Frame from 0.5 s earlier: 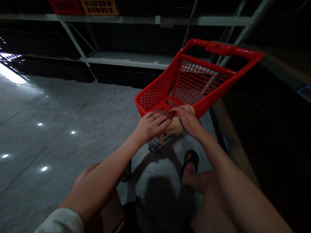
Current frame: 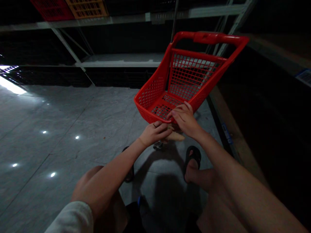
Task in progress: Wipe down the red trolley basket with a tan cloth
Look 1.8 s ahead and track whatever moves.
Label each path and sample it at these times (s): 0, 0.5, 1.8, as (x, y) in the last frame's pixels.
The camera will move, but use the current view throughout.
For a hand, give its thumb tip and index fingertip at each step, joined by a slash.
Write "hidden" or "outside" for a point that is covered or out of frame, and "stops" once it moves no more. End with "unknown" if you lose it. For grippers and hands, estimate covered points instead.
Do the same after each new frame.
tan cloth: (174, 135) (177, 136) (161, 129)
left hand: (165, 133)/(169, 132) (167, 133)/(173, 132) (151, 125)/(157, 124)
right hand: (172, 111)/(167, 120) (176, 108)/(170, 119) (166, 119)/(168, 126)

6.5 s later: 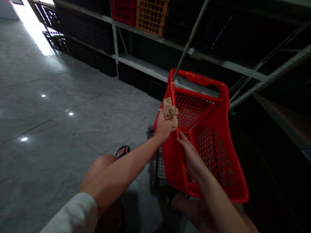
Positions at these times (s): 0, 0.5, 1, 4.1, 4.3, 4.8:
red shopping trolley: (199, 136) (193, 138) (195, 137) (196, 137) (196, 139) (199, 140)
tan cloth: (170, 113) (168, 105) (165, 97) (163, 128) (160, 138) (160, 169)
right hand: (176, 138)/(174, 129) (175, 135)/(174, 130) (170, 119)/(170, 109) (177, 116)/(170, 109) (175, 122)/(171, 114) unknown

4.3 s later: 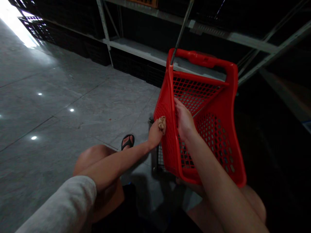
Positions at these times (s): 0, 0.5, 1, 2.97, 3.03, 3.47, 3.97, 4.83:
red shopping trolley: (199, 120) (201, 121) (204, 121) (198, 132) (198, 132) (197, 132) (196, 134) (195, 132)
tan cloth: (162, 124) (165, 150) (156, 155) (172, 184) (167, 179) (179, 194) (141, 169) (193, 175)
left hand: (163, 128)/(166, 123) (169, 153)/(170, 140) (169, 153)/(166, 145) (170, 182)/(167, 184) (164, 178)/(162, 182) (181, 193)/(181, 204) (143, 169)/(143, 176) unknown

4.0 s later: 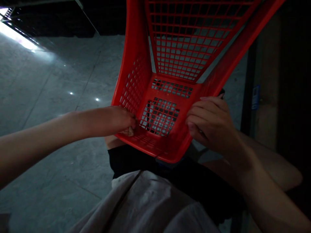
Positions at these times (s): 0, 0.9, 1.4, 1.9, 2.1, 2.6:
red shopping trolley: (175, 74) (170, 72) (186, 72) (189, 72) (189, 71) (183, 67)
tan cloth: (129, 129) (177, 126) (221, 122) (219, 125) (218, 126) hidden
right hand: (187, 121)/(186, 127) (205, 132)/(196, 121) (217, 130)/(219, 106) unknown

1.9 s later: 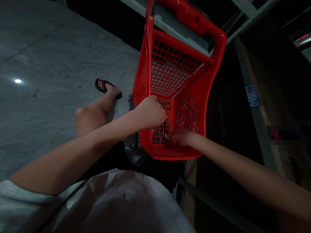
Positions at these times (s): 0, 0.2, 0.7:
left hand: (166, 116)/(159, 117) (166, 115)/(159, 117) (171, 123)/(164, 125)

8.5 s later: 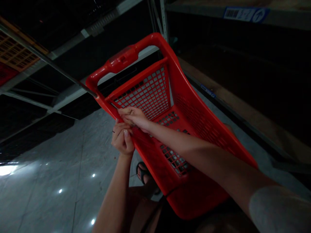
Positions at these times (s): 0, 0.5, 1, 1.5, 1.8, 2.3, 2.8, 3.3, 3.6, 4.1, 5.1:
red shopping trolley: (163, 126) (164, 129) (162, 130) (151, 127) (149, 134) (147, 131) (155, 131) (156, 125) (155, 124) (153, 122) (154, 119)
tan cloth: (124, 115) (118, 110) (110, 104) (87, 101) (110, 124) (124, 146) (112, 97) (124, 83) (146, 67) (123, 82) hidden
left hand: (127, 133)/(133, 135) (128, 133)/(135, 136) (130, 132)/(136, 134) (132, 133)/(137, 135) (89, 136)/(104, 135) (108, 125)/(115, 115) (120, 126)/(119, 114) (129, 126)/(133, 121) (129, 129)/(133, 119) (128, 129)/(133, 125) (128, 130)/(133, 126)

